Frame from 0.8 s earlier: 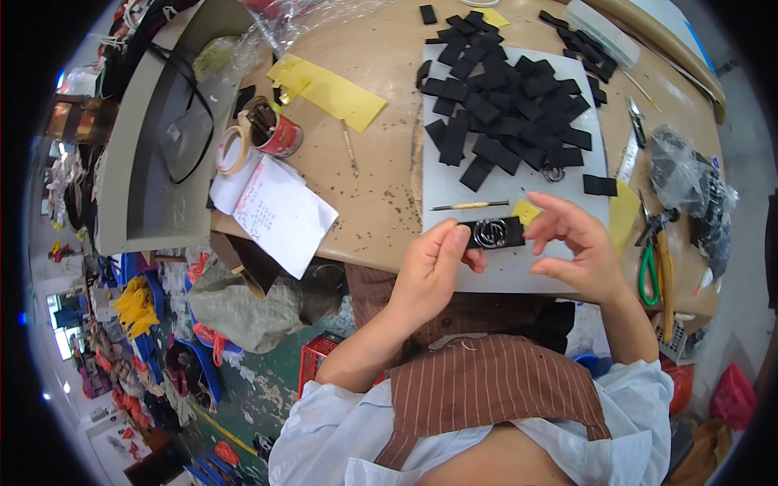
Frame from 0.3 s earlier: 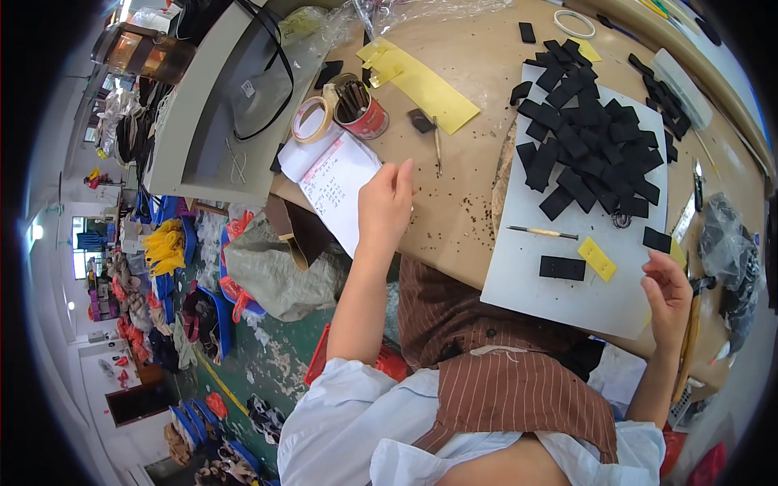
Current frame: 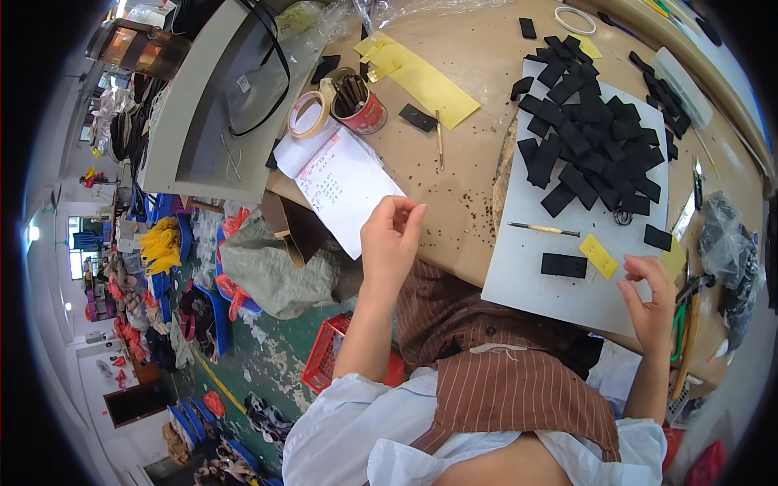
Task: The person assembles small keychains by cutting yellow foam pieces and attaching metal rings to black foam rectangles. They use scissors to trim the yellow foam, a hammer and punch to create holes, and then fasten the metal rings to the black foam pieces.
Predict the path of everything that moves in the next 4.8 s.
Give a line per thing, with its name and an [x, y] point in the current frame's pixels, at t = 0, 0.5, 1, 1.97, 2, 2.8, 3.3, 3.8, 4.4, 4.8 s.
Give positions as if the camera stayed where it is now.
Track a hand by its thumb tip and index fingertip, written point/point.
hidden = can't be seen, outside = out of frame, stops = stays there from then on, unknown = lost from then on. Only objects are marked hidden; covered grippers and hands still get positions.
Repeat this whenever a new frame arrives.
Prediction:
black strip with metal ring emblem: [418, 118] [426, 115] [525, 216] hidden hidden [508, 215] [405, 173] [421, 177] stops
left hand: [417, 208]/[409, 206] [416, 113]/[423, 101] [449, 200]/[518, 188] unknown
right hand: [625, 284]/[629, 258] [621, 268]/[620, 255] [626, 265]/[624, 256] [627, 265]/[624, 256] [627, 265]/[624, 257] [626, 265]/[623, 257] [641, 235]/[644, 227] [624, 236]/[631, 230] [623, 237]/[629, 231] [643, 234]/[649, 223]

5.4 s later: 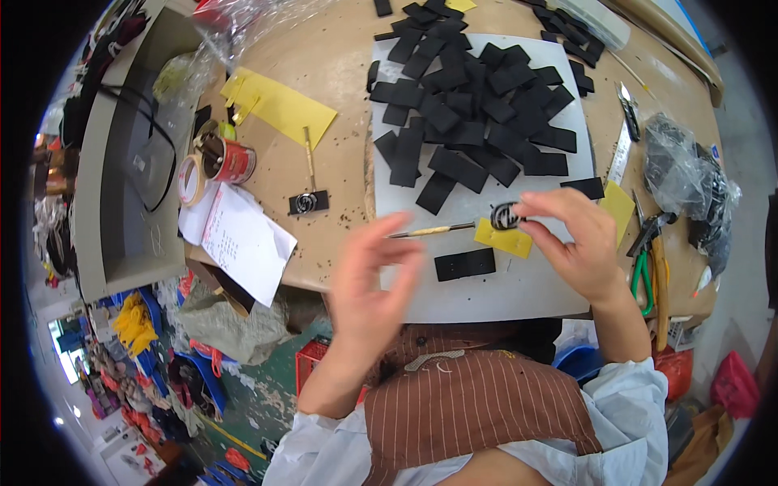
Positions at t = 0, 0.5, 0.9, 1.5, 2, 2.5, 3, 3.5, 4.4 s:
round metal ring emblem: [506, 216] [506, 249] [562, 184] stops
left hand: [411, 256]/[394, 214] [487, 275]/[484, 243] [415, 233]/[404, 206] [455, 284]/[456, 254] [446, 273]/[455, 249] [445, 277]/[447, 262] [448, 275]/[447, 263] [442, 274]/[446, 259] [439, 279]/[445, 265]
right hand: [527, 226]/[525, 195] [528, 250]/[531, 214] [518, 264]/[510, 233] [487, 281]/[474, 252] [482, 281]/[470, 254] [483, 285]/[472, 264] [483, 276]/[474, 260] [485, 278]/[479, 262] [483, 283]/[478, 267]

